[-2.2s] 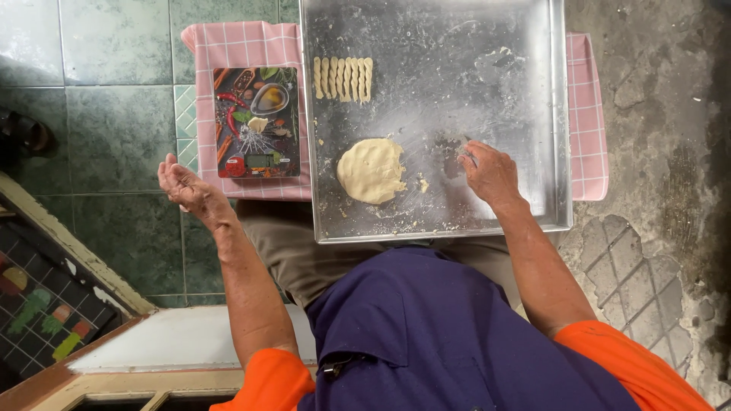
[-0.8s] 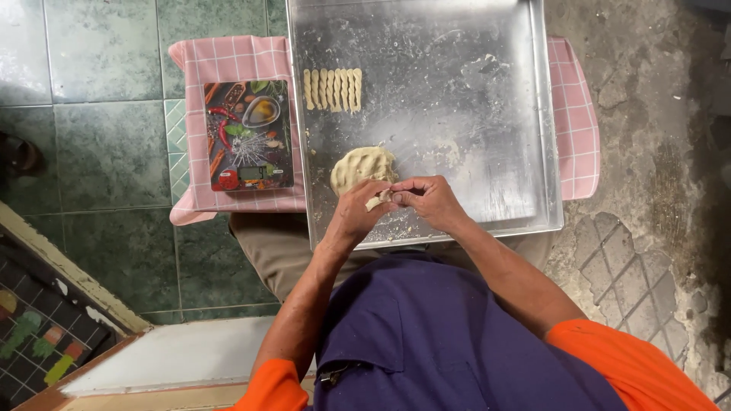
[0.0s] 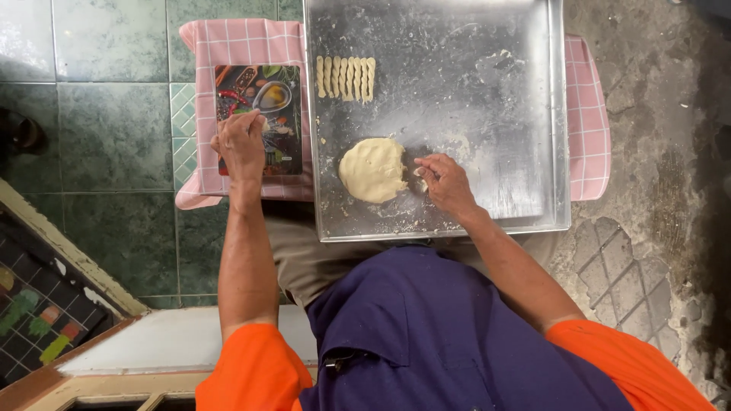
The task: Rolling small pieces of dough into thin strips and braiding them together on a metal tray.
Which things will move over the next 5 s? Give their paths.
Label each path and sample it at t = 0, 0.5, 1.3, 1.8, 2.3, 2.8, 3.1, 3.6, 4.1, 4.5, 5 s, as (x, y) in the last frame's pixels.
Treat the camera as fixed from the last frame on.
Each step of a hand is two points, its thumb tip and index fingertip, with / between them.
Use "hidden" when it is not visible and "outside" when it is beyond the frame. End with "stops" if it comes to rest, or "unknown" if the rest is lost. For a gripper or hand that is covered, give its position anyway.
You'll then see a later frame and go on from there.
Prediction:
small dough piece: (323, 159) (263, 123) (263, 123) (329, 149) (403, 179) (414, 183) (419, 191) (421, 182) (411, 180) (419, 186) (407, 185)
left hand: (263, 118)/(260, 114) (187, 139)/(184, 123) (209, 121)/(207, 106) (274, 122)/(277, 125) (412, 185)/(405, 170) (414, 180)/(415, 175) (418, 192)/(424, 189) (424, 184)/(428, 182) (407, 177)/(413, 189) (414, 182)/(422, 184) (380, 175)/(398, 164)
right hand: (419, 165)/(415, 164) (427, 159)/(425, 158) (426, 159)/(424, 159) (429, 157)/(425, 155) (407, 180)/(407, 174) (414, 191)/(416, 174) (420, 193)/(420, 193) (421, 188)/(425, 172) (415, 192)/(412, 182) (415, 196)/(421, 179) (612, 404)/outside

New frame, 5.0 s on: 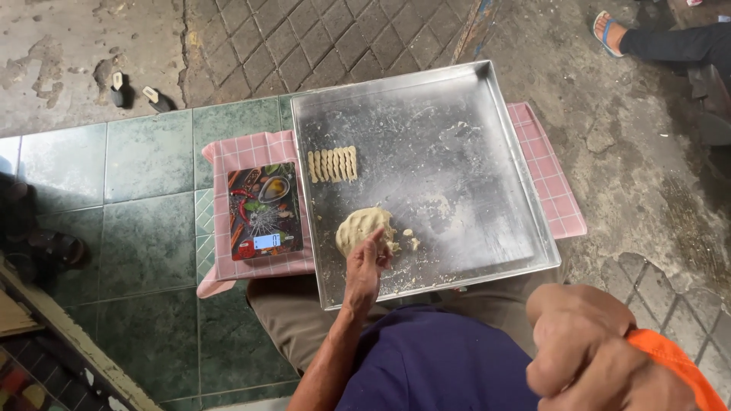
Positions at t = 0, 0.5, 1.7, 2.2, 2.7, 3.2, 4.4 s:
left hand: (367, 240)/(382, 229) (385, 247)/(387, 237) (402, 245)/(410, 252) (396, 238)/(401, 246) (396, 236)/(404, 249) (401, 236)/(405, 235) (397, 239)/(406, 242)
right hand: (566, 405)/outside (398, 268)/(398, 265) (408, 248)/(407, 247) (406, 246)/(406, 241) (406, 239)/(405, 236) (415, 233)/(413, 229) (407, 249)/(408, 244)

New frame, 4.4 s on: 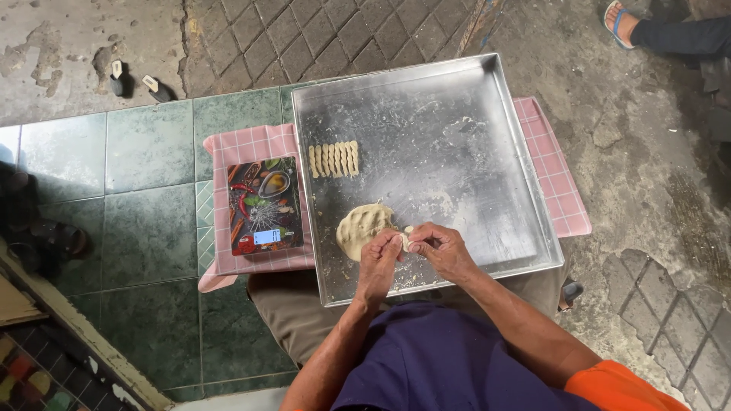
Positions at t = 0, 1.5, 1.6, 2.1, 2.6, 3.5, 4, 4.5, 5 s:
left hand: (399, 235)/(408, 239) (401, 229)/(409, 236) (406, 228)/(405, 224) (406, 231)/(415, 249) (410, 234)/(412, 229) (408, 235)/(411, 248) (403, 231)/(409, 235) (411, 246)/(417, 236) (417, 247)/(415, 233)
right hand: (409, 245)/(411, 240) (411, 230)/(410, 227) (403, 242)/(406, 231) (400, 254)/(406, 237) (416, 234)/(410, 240) (417, 244)/(412, 241) (406, 245)/(409, 231) (417, 244)/(425, 227) (413, 244)/(418, 232)

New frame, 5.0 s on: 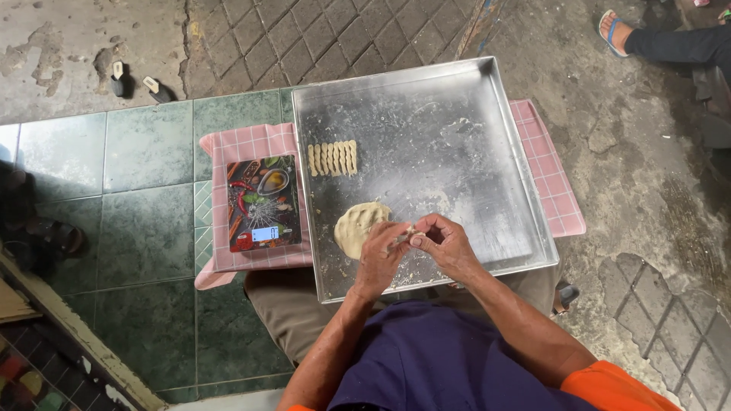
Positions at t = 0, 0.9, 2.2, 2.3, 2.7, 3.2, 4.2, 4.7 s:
small dough piece: (409, 233) (415, 236) (408, 231) (409, 230) (425, 224) hidden hidden hidden
left hand: (413, 242)/(411, 228) (410, 233)/(409, 242) (412, 233)/(411, 228) (407, 231)/(408, 229) (395, 233)/(412, 236) (396, 236)/(388, 218) (398, 235)/(382, 206) (395, 231)/(382, 204)
right hand: (409, 239)/(414, 227) (409, 243)/(414, 231) (409, 237)/(407, 242) (410, 238)/(413, 240) (416, 228)/(424, 223) (413, 199)/(421, 177) (406, 177)/(409, 147) (409, 229)/(420, 196)

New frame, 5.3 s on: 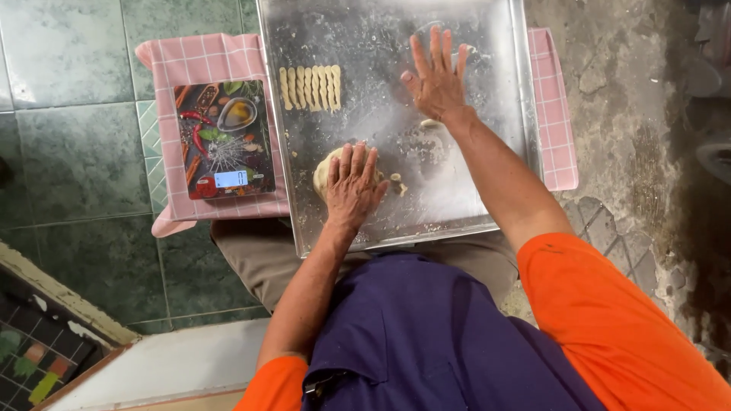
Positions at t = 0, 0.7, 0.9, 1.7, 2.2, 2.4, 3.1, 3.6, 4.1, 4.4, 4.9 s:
left hand: (387, 185)/(374, 152) (387, 189)/(374, 154) (386, 188)/(373, 155) (386, 188)/(374, 155) (387, 188)/(376, 155) (386, 189)/(375, 156) (361, 169)/(364, 145) (361, 172)/(359, 154) (388, 191)/(385, 170) (392, 199)/(385, 199) (380, 185)/(377, 186)
right hand: (403, 78)/(412, 41) (404, 92)/(415, 57) (398, 85)/(409, 47) (396, 81)/(408, 44) (390, 177)/(399, 136) (397, 118)/(399, 80) (399, 196)/(391, 187) (389, 189)/(392, 180) (414, 154)/(415, 146) (403, 93)/(416, 60) (388, 138)/(404, 99)

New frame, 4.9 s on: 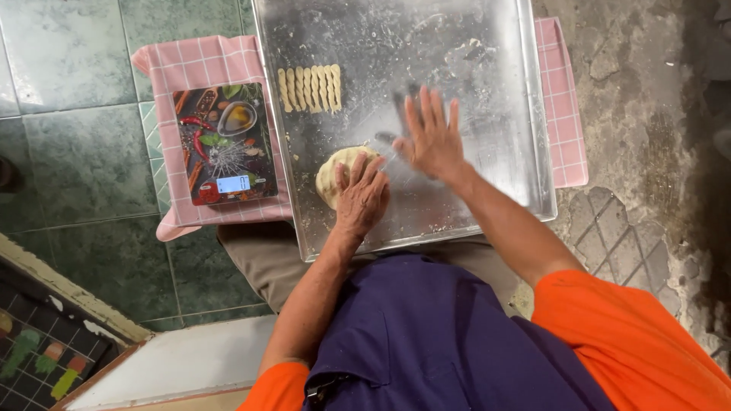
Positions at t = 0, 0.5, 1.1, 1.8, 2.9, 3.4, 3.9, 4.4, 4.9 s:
small dough piece: (442, 115) (440, 112) (433, 150) hidden hidden hidden (442, 139) hidden hidden
right hand: (391, 134)/(407, 93) (418, 78)/(419, 43) (436, 145)/(434, 144) (397, 151)/(406, 107) (398, 121)/(415, 79) (393, 161)/(397, 113) (414, 73)/(421, 34) (391, 155)/(389, 110) (395, 143)/(400, 98)

